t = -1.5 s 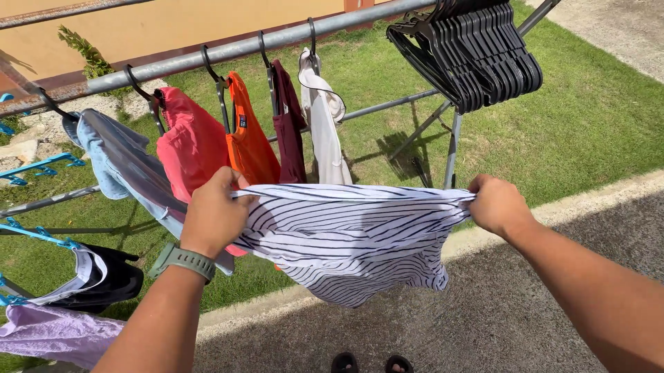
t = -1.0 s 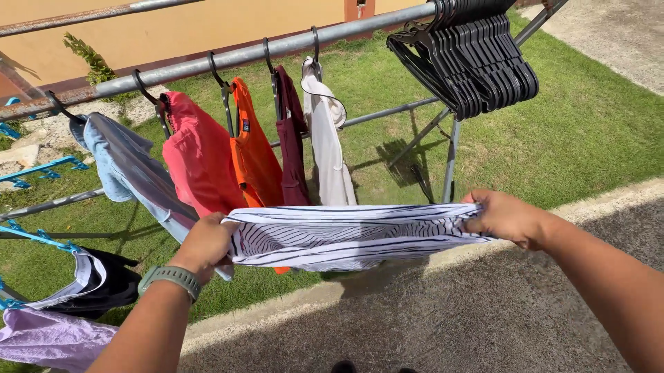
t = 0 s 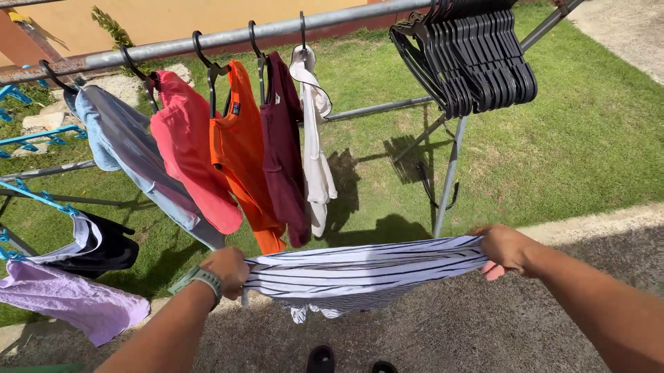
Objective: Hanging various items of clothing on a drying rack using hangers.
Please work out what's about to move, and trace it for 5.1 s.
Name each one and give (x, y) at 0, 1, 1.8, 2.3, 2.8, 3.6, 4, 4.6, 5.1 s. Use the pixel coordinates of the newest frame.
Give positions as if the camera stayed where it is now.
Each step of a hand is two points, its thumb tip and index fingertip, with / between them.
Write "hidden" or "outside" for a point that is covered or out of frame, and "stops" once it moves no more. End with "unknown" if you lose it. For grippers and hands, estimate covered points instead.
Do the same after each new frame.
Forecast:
white and navy striped T-shirt: (358, 276) (346, 222) (349, 142) (348, 294) (362, 254) (335, 293) (379, 246) (401, 228) (417, 197)
left hand: (244, 266)/(242, 264) (211, 134)/(226, 124) (177, 135)/(187, 99) (232, 252)/(248, 253) (220, 217)/(238, 229) (276, 298)/(265, 290) (312, 218)/(306, 202) (415, 174)/(420, 119) (367, 184)/(375, 196)
right hand: (483, 244)/(467, 241) (496, 121)/(468, 105) (518, 92)/(502, 40) (465, 235)/(460, 238) (474, 234)/(470, 259) (382, 222)/(380, 227) (425, 200)/(427, 206) (415, 196)/(401, 180) (449, 134)/(430, 129)

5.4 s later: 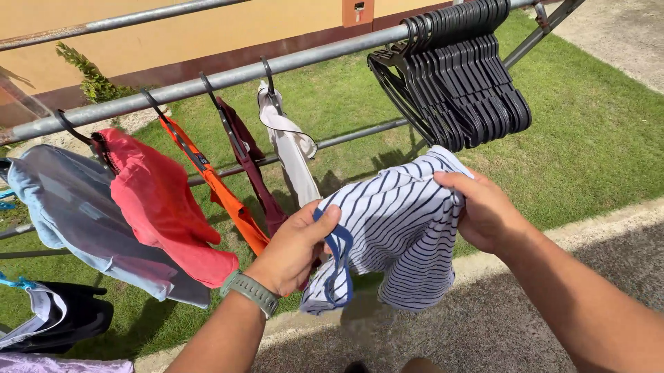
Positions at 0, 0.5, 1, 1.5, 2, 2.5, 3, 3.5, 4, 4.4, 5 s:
white and navy striped T-shirt: (392, 228) (363, 233) (356, 228) (388, 215) (367, 229) (330, 246) (340, 247) (360, 240) (393, 225) (393, 199) (381, 227)
black plastic hanger: hidden hidden (411, 92) (404, 93) (411, 87) (405, 192) (410, 238) (398, 227) (395, 204) (406, 178) (403, 177)
left hand: (336, 210)/(349, 212) (345, 202)/(342, 196) (357, 172)/(352, 170) (367, 158)/(358, 170) (352, 160)/(348, 171) (314, 168)/(308, 177) (308, 169)/(302, 179) (373, 177)/(365, 184) (360, 233)/(352, 228) (351, 234)/(349, 226) (321, 227)/(320, 226)
right hand: (437, 176)/(422, 171) (404, 168)/(402, 162) (420, 136)/(435, 115) (423, 122)/(435, 118) (424, 124)/(429, 116) (404, 200)/(397, 192) (411, 225)/(405, 229) (389, 200)/(383, 198) (393, 182)/(382, 193) (411, 154)/(403, 158) (412, 154)/(402, 165)

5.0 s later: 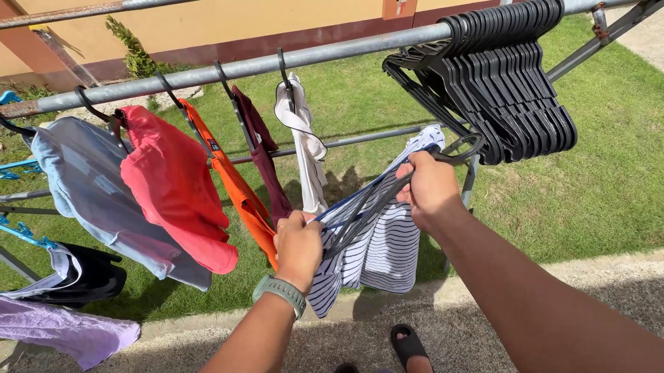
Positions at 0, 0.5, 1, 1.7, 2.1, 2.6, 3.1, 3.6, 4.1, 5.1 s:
white and navy striped T-shirt: (376, 230) (391, 233) (367, 187) (352, 230) (372, 241) (377, 229) (394, 244) (375, 234) (372, 232) (386, 228)
black plastic hanger: (403, 181) (412, 185) (409, 188) (413, 205) (418, 191) (427, 181) (409, 175) (381, 160) (386, 156) (402, 157)
left hand: (315, 224)/(315, 223) (347, 252)/(346, 242) (341, 162)/(332, 138) (284, 103)/(274, 106) (264, 130)/(256, 144) (310, 163)/(307, 165) (330, 175)/(319, 169) (300, 180)/(297, 180) (304, 178)/(303, 177) (293, 190)/(286, 184)
right hand: (415, 158)/(403, 168) (431, 161)/(416, 179) (411, 179)/(401, 209) (406, 209)/(386, 215) (410, 200)/(435, 226) (409, 182)/(401, 196) (403, 183)/(395, 194) (443, 180)/(439, 211) (449, 153)/(444, 150) (443, 181)/(449, 192)

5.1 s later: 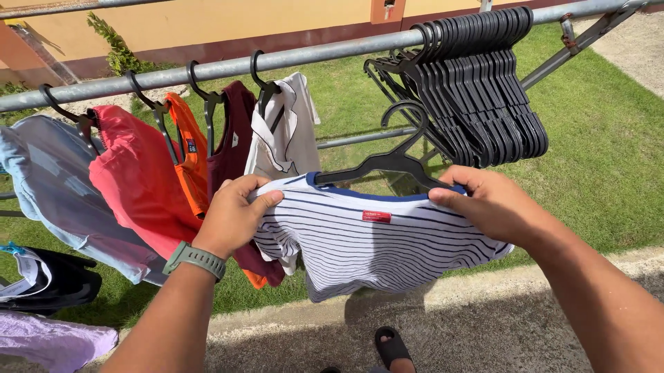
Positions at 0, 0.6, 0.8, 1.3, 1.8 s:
white and navy striped T-shirt: (371, 236) (402, 252) (372, 227) (351, 188) (363, 185)
black plastic hanger: (388, 166) (343, 133) (327, 107) (332, 96) (332, 95)
left hand: (279, 196)/(272, 190) (335, 163)/(350, 168) (337, 158)/(345, 153) (331, 153)/(339, 159) (306, 167)/(303, 168)
right hand: (427, 191)/(434, 202) (352, 160)/(358, 170) (336, 127)/(339, 126) (333, 116)/(338, 118) (328, 123)/(342, 112)

